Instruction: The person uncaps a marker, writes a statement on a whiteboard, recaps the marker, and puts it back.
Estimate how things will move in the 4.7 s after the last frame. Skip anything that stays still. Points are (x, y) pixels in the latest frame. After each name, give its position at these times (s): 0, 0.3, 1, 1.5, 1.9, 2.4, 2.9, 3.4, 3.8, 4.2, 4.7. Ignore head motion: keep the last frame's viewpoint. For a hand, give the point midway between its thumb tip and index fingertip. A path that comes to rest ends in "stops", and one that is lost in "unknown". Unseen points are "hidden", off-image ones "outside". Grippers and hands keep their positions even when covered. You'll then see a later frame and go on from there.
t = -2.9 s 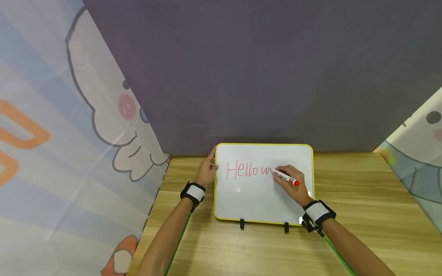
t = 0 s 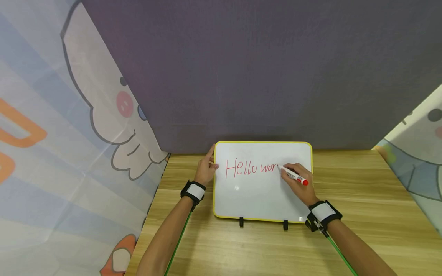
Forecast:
white marker with red end: (295, 176) (294, 174) (292, 178) (297, 174) (297, 179) (296, 177) (298, 178) (303, 175) (303, 174) (303, 180) (302, 180)
right hand: (286, 172) (285, 170) (283, 175) (288, 170) (288, 175) (287, 174) (288, 177) (295, 171) (295, 170) (294, 177) (293, 178)

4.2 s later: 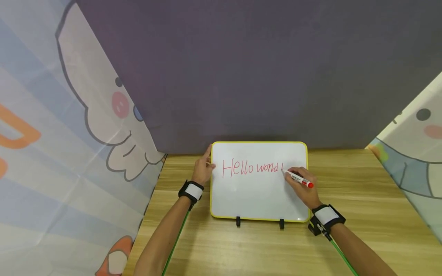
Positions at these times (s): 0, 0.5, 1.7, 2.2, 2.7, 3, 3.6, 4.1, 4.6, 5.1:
white marker with red end: (299, 179) (298, 179) (301, 177) (302, 178) (300, 177) (292, 174) (267, 176) (264, 174) (259, 173) (260, 171)
red marker cap: hidden hidden (194, 191) (194, 190) (193, 181) (210, 164) (241, 169) (242, 170) (237, 169) (238, 170)
left hand: (211, 155) (211, 155) (202, 167) (193, 195) (192, 184) (210, 167) (242, 171) (245, 172) (238, 171) (237, 172)
right hand: (290, 176) (289, 177) (292, 174) (292, 175) (290, 173) (280, 170) (254, 175) (251, 174) (252, 171) (252, 170)

